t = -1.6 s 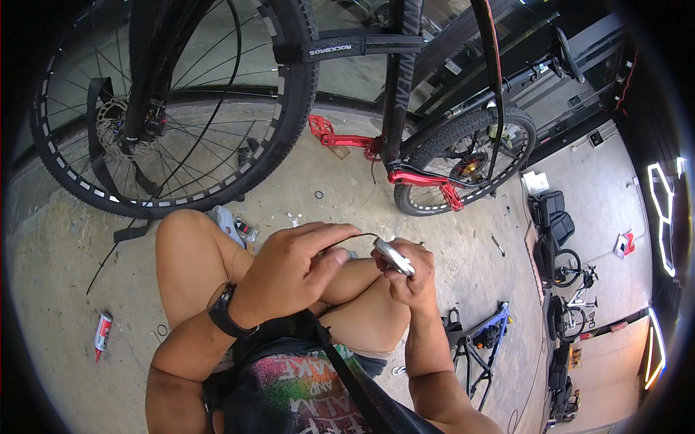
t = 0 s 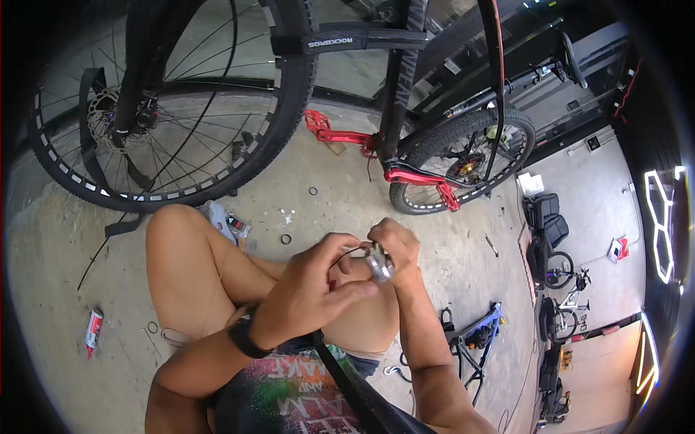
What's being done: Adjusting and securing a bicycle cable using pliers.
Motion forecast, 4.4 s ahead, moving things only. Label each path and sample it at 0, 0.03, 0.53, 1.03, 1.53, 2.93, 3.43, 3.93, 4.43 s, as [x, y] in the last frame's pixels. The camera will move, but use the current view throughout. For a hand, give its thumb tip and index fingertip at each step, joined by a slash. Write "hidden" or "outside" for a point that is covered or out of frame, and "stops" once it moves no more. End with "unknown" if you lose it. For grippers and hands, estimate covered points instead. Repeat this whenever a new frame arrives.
silver slip-joint pliers: [378, 264] [387, 260] [382, 258] [390, 243] [396, 248] [348, 222] [338, 240] [353, 246] [324, 238]
thin bent wire cable: [347, 253] [345, 256] [336, 237] [353, 251] [354, 256] [343, 178] [359, 174] [383, 167] [370, 171]
left hand: [362, 274]/[355, 255] [354, 275]/[350, 259] [322, 256]/[330, 261] [337, 271]/[343, 277] [341, 274]/[347, 281] [341, 177]/[345, 183] [359, 174]/[362, 178] [377, 166]/[381, 171] [377, 149]/[380, 154]
right hand: [361, 245]/[371, 236] [363, 244]/[374, 235] [361, 247]/[362, 224] [368, 230]/[374, 201] [377, 225]/[387, 209] [352, 231]/[352, 228] [347, 239]/[345, 237] [348, 238]/[344, 236] [347, 195]/[338, 191]

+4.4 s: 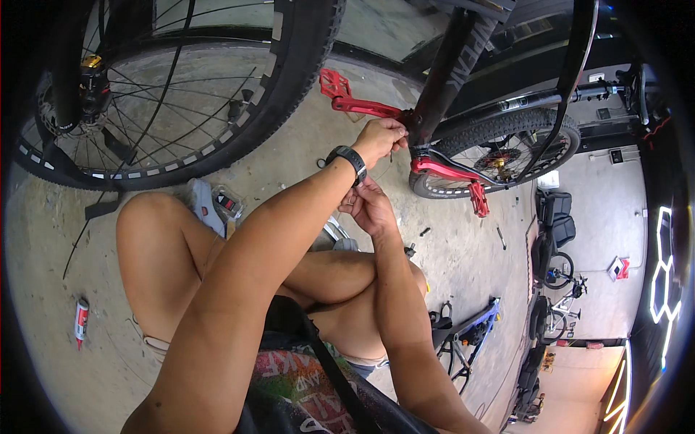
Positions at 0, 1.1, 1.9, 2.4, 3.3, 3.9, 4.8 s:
thin bent wire cable: [391, 155] [378, 158] [376, 172] [355, 193] [371, 190] [381, 216] [388, 175]
left hand: [402, 129]/[405, 135] [267, 178]/[265, 181] [280, 221]/[275, 207] [279, 225]/[272, 211] [283, 229]/[275, 218] [289, 235]/[282, 221] [284, 238]/[279, 225]
right hand: [359, 180]/[348, 175] [373, 167]/[368, 165] [369, 185]/[362, 183] [353, 199]/[350, 199] [366, 194]/[360, 193] [379, 226]/[373, 229] [383, 185]/[382, 181]

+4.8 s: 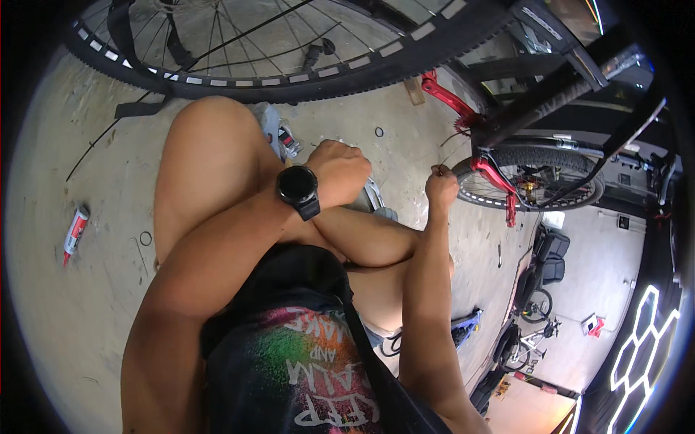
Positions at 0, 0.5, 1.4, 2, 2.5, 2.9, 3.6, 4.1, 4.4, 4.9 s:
thin bent wire cable: [443, 164] [424, 170] [433, 144] [429, 148] [425, 143] [428, 120] [435, 117] [444, 123] [449, 127] [457, 133]
left hand: [351, 188]/[350, 175] [387, 185]/[380, 176] [421, 149]/[424, 150] [417, 152]/[420, 155] [407, 143]/[411, 147] [406, 117]/[408, 122] [414, 99]/[418, 114] [477, 141]/[468, 137] [506, 196]/[502, 192] [436, 121]/[436, 129]
right hand: [436, 171]/[435, 168] [417, 175]/[414, 172] [471, 138]/[470, 133] [469, 139]/[470, 136] [466, 136]/[463, 136] [475, 129]/[469, 126] [463, 130]/[456, 130] [468, 158]/[483, 155] [507, 173]/[493, 157] [484, 151]/[477, 140]

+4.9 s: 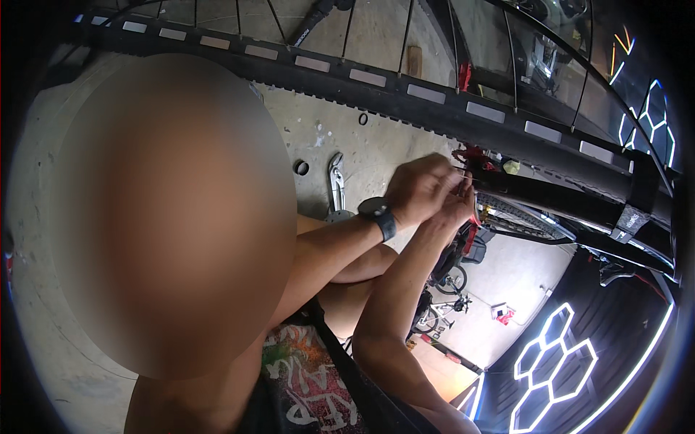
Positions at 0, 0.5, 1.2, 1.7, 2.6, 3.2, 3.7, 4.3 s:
thin bent wire cable: [460, 170] [423, 156] [421, 141] [416, 142] [439, 143] [406, 149] [398, 149] [397, 146]
left hand: [456, 172]/[450, 176] [405, 133]/[412, 148] [401, 121]/[405, 121] [392, 131]/[384, 121] [410, 109]/[419, 116] [382, 131]/[387, 135] [373, 134]/[373, 136] [371, 130]/[373, 132]
right hand: [473, 188]/[470, 172] [472, 175]/[468, 170] [465, 168]/[463, 165] [459, 166]/[456, 163] [465, 165]/[468, 168] [455, 169]/[460, 168] [453, 179]/[454, 176] [444, 189]/[448, 186]

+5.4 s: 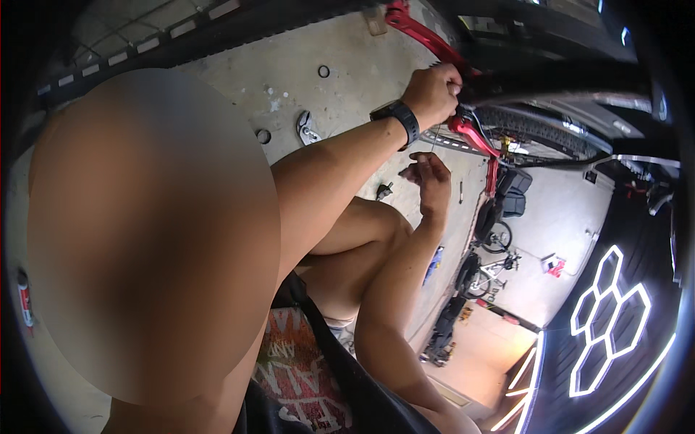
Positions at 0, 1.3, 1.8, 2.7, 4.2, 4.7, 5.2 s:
silver slip-joint pliers: [307, 129] [307, 129] [300, 125] [297, 124] [383, 158] [396, 163] [397, 169]
thin bent wire cable: hidden [413, 130] [405, 120] [377, 58] [423, 179] [430, 189] [435, 196]
left hand: [456, 85]/[459, 88] [404, 140]/[406, 134] [380, 138]/[382, 136] [339, 86]/[351, 92] [389, 199]/[413, 172] [384, 207]/[428, 187] [399, 215]/[423, 195]
right hand: [425, 154]/[417, 155] [435, 134]/[433, 122] [320, 153]/[323, 145] [304, 130]/[304, 137] [400, 200]/[354, 195] [412, 207]/[364, 196] [402, 207]/[367, 193]

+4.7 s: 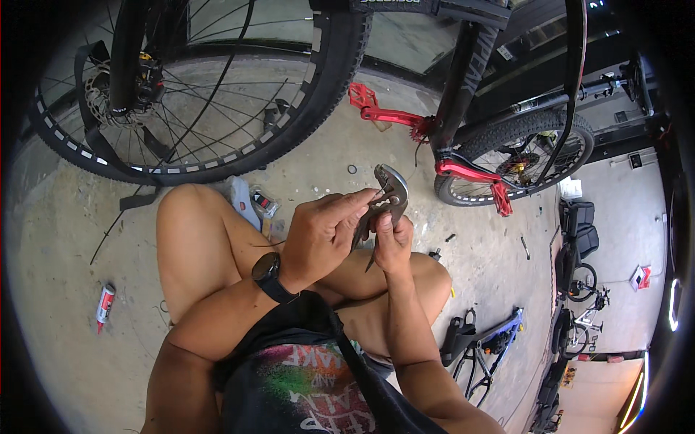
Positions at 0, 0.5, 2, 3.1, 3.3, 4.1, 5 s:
silver slip-joint pliers: [386, 202] [388, 206] [377, 197] [391, 204] [406, 191] [390, 206] [391, 217]
thin bent wire cable: [377, 192] [379, 194] [352, 175] [303, 132] [319, 147] [364, 167] [382, 196]
left hand: [356, 210]/[373, 190] [362, 209]/[373, 196] [342, 189]/[358, 193] [298, 149]/[310, 155] [308, 156]/[320, 165] [357, 170]/[354, 170] [374, 204]/[376, 201]
right hand: [386, 214]/[363, 222] [378, 215]/[364, 219] [366, 209]/[373, 189] [385, 215]/[389, 203] [394, 204]/[393, 196] [393, 211]/[364, 202] [404, 227]/[366, 214]

